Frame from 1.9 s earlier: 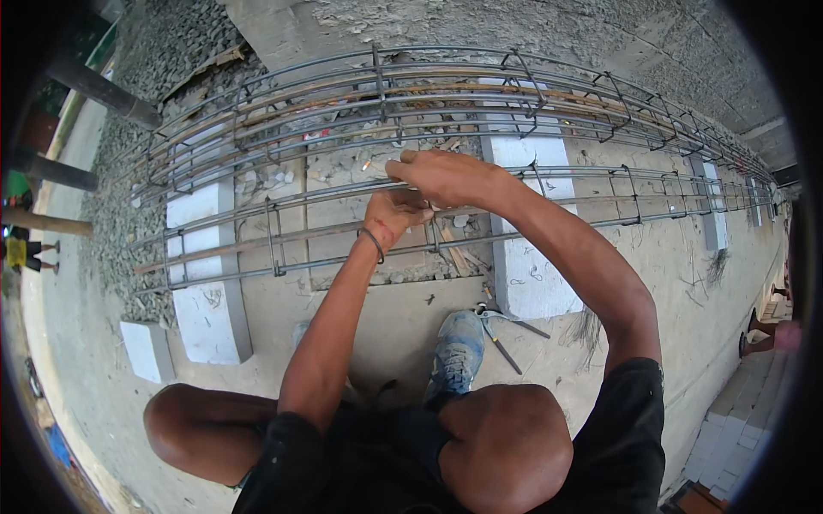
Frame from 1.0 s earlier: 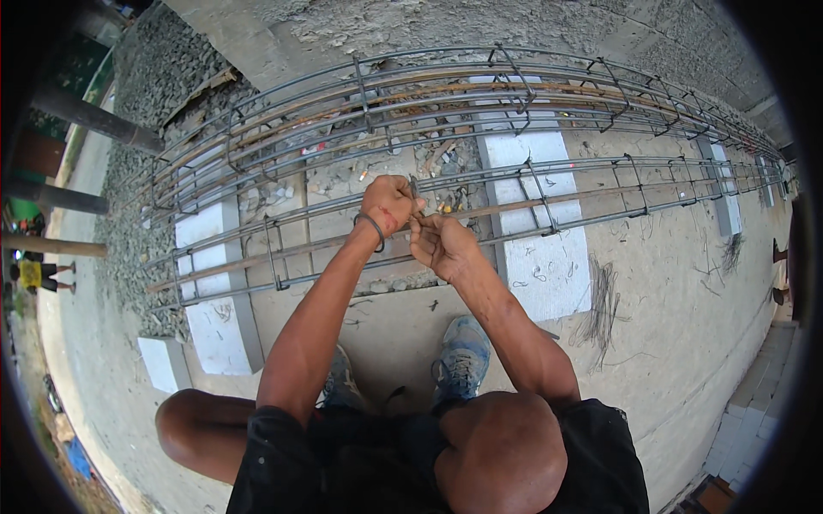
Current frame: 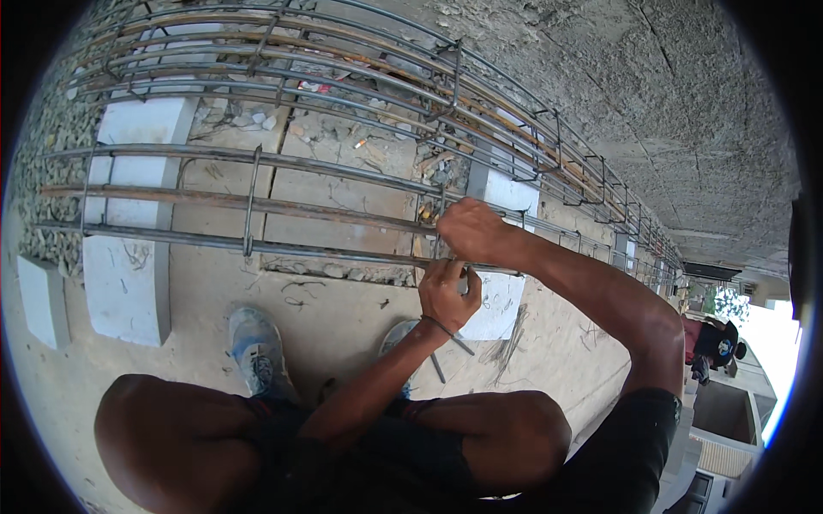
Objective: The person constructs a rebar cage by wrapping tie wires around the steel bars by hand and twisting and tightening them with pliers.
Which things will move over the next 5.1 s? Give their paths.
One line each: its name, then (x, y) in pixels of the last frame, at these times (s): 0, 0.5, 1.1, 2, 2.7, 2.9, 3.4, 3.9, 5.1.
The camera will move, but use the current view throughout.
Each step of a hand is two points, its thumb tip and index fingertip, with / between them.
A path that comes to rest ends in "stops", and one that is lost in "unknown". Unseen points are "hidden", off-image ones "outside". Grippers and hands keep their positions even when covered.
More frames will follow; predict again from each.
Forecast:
steel tying pliers with yellow bands: (436, 360) (436, 360) (427, 341) (498, 251) (475, 250) (485, 250) (487, 245) (488, 259) (498, 251)
thin tie wire: (440, 251) (451, 235) (429, 231) (442, 235) stops
left hand: (467, 268)/(462, 263) (438, 243)/(438, 228) (419, 233)/(418, 223) (437, 245)/(437, 244) (435, 243)/(436, 244) (447, 243)/(450, 247) (465, 214)/(483, 223) (474, 234)/(490, 241) (492, 231)/(509, 234)
right hand: (450, 245)/(456, 239) (486, 237)/(494, 221) (430, 370)/(446, 351) (543, 268)/(530, 241) (522, 278)/(502, 245) (526, 267)/(519, 250) (535, 267)/(532, 240) (508, 294)/(512, 316) (549, 280)/(553, 277)

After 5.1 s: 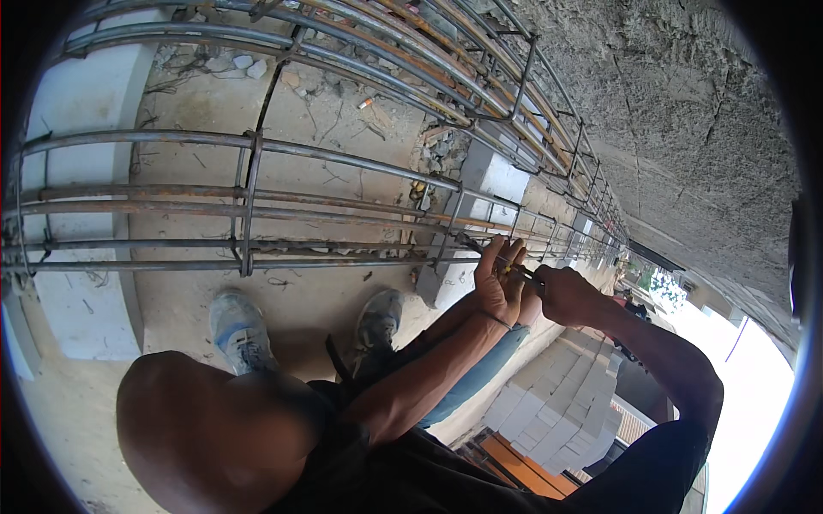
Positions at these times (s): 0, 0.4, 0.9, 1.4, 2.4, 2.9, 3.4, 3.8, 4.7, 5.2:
steel tying pliers with yellow bands: (505, 263) (508, 263) (503, 274) (502, 254) (500, 255) (496, 281) (504, 239) (499, 271) (495, 266) (496, 256)
left hand: (500, 237)/(511, 238) (519, 233)/(520, 255) (516, 253)/(516, 270) (520, 230)/(521, 246) (514, 225)/(516, 239) (511, 253)/(502, 270) (520, 221)/(534, 222) (516, 252)/(515, 269) (496, 241)/(505, 240) (468, 237)/(470, 238)
right hand: (538, 291)/(542, 287) (541, 295)/(548, 272) (522, 322)/(522, 335) (548, 288)/(564, 271) (543, 286)/(550, 263) (517, 323)/(518, 328) (560, 242)/(562, 224) (532, 314)/(528, 304) (526, 301)/(530, 293) (528, 294)/(535, 266)

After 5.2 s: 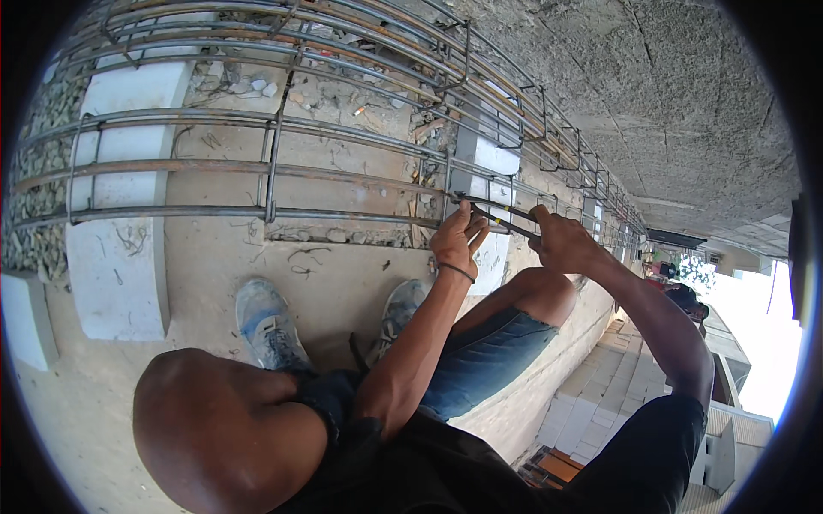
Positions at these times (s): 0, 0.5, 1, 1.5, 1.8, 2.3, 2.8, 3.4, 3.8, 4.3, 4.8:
steel tying pliers with yellow bands: (499, 215) (504, 232) (503, 223) (499, 217) (523, 137) (550, 267) hidden hidden hidden (435, 329) (435, 329)
thin tie wire: hidden hidden hidden hidden hidden hidden hidden (503, 303) (592, 263) (342, 198) (321, 201)
left hand: (468, 201)/(472, 206) (464, 211)/(461, 216) (464, 218)/(463, 223) (473, 213)/(475, 218) (489, 213)/(496, 212) (490, 248)/(492, 251) (379, 269)/(365, 255) (455, 259)/(437, 248) (522, 121)/(518, 97) (218, 151)/(219, 134) (222, 186)/(220, 174)
right hand: (538, 243)/(538, 216) (527, 234)/(506, 240) (527, 234)/(512, 236) (527, 233)/(534, 225) (564, 175)/(559, 158) (516, 306)/(509, 302) (457, 338)/(461, 333) (515, 313)/(513, 309) (601, 287)/(598, 288) (375, 210)/(371, 205) (360, 210)/(358, 205)

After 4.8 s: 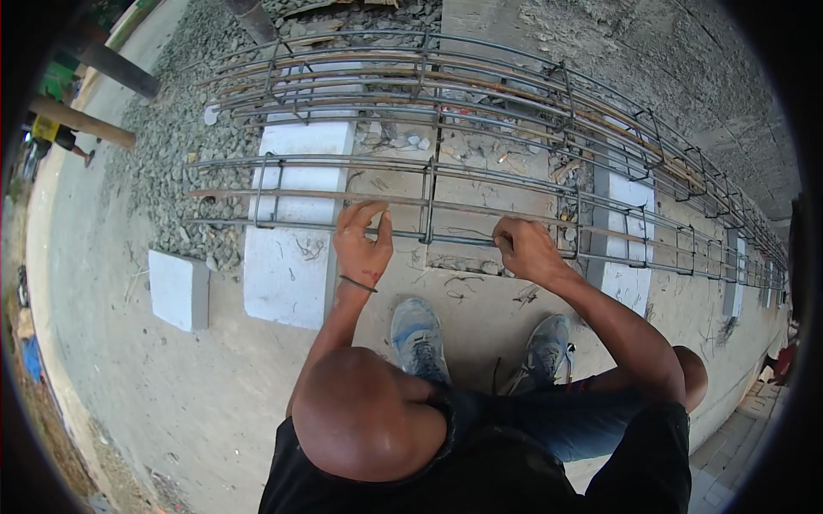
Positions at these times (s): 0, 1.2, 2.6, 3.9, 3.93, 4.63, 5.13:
thin tie wire: (468, 233) (458, 229) (427, 238) (422, 261) (423, 261) (421, 253) (428, 245)
left hand: (387, 215)/(385, 206) (433, 225)/(417, 227) (409, 247)/(405, 243) (406, 246)/(430, 252) (407, 247)/(432, 253) (420, 244)/(425, 247) (419, 246)/(420, 254)
right hand: (500, 241)/(499, 237) (505, 237)/(501, 231) (458, 227)/(448, 226) (425, 275)/(422, 278) (427, 275)/(424, 278) (425, 246)/(444, 255) (446, 253)/(447, 252)

